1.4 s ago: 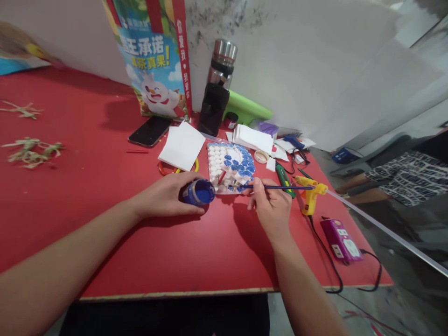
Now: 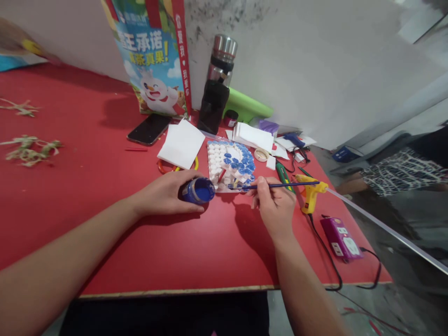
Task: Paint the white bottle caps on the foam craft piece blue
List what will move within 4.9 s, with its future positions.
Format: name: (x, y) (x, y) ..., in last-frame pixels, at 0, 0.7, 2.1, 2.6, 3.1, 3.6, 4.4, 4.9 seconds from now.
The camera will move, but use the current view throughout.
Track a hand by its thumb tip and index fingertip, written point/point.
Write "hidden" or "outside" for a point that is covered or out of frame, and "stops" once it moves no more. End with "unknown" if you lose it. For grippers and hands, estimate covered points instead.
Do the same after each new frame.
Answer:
blue paint jar: (198, 190) (198, 190) (196, 192) (198, 198) (207, 211) (205, 206) stops
blue paintbrush: (277, 186) (278, 186) (285, 184) (289, 185) (309, 206) (294, 198) (284, 194) (282, 196)
left hand: (205, 210)/(206, 184) (204, 210)/(207, 185) (200, 212)/(206, 185) (198, 218)/(209, 188) (205, 235)/(219, 205) (206, 228)/(216, 201) stops
right hand: (259, 179)/(252, 191) (262, 178)/(253, 189) (268, 175)/(258, 189) (276, 174)/(266, 186) (296, 193)/(281, 202) (264, 189)/(262, 197) (256, 184)/(255, 193) (256, 185)/(254, 192)

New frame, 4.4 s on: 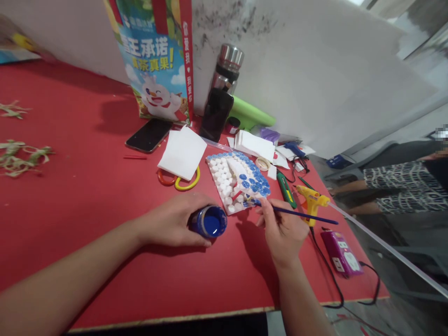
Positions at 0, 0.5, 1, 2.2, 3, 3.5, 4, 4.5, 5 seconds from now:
blue paintbrush: (291, 212) (289, 213) (291, 226) (288, 232) (290, 230) (291, 229) (293, 224) (296, 224) (293, 219)
right hand: (263, 200)/(259, 207) (263, 201)/(259, 207) (269, 212)/(265, 212) (261, 216)/(258, 215) (264, 214)/(260, 217) (266, 215)/(262, 219) (270, 211)/(265, 216) (272, 211)/(267, 216) (274, 208)/(269, 212)

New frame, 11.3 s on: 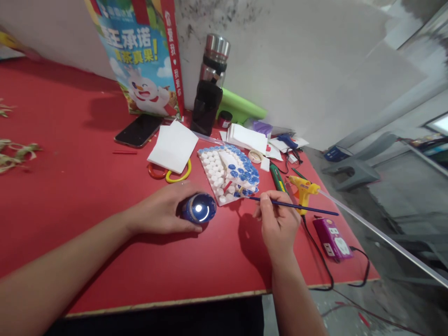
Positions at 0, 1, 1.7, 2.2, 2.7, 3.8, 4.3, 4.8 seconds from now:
blue paintbrush: (288, 204) (286, 202) (277, 209) (268, 205) (270, 205) (286, 216) (294, 212) (294, 204)
right hand: (264, 196)/(260, 202) (265, 195)/(262, 202) (252, 196)/(248, 200) (248, 194)/(245, 198) (248, 193)/(245, 197) (260, 198)/(255, 205) (272, 202)/(262, 207) (284, 194)/(272, 202)

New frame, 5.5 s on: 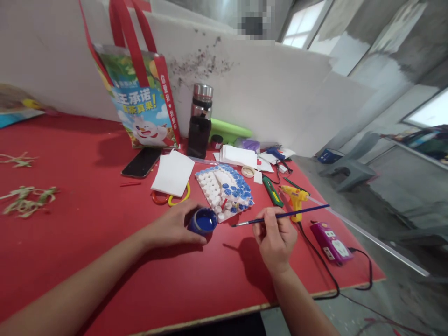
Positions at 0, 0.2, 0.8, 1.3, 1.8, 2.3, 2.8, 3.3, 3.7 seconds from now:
blue paintbrush: (280, 216) (295, 216) (265, 212) (251, 211) (250, 209) (265, 202) (262, 203) (268, 206) (280, 207)
left hand: (206, 241)/(208, 217) (206, 240)/(210, 217) (211, 235)/(214, 208) stops
right hand: (269, 209)/(260, 220) (274, 210)/(265, 216) (242, 211)/(242, 218) (232, 211)/(232, 221) (230, 210)/(231, 218) (255, 196)/(253, 204) (249, 199)/(248, 207) (247, 205)/(245, 212) (263, 203)/(259, 210)

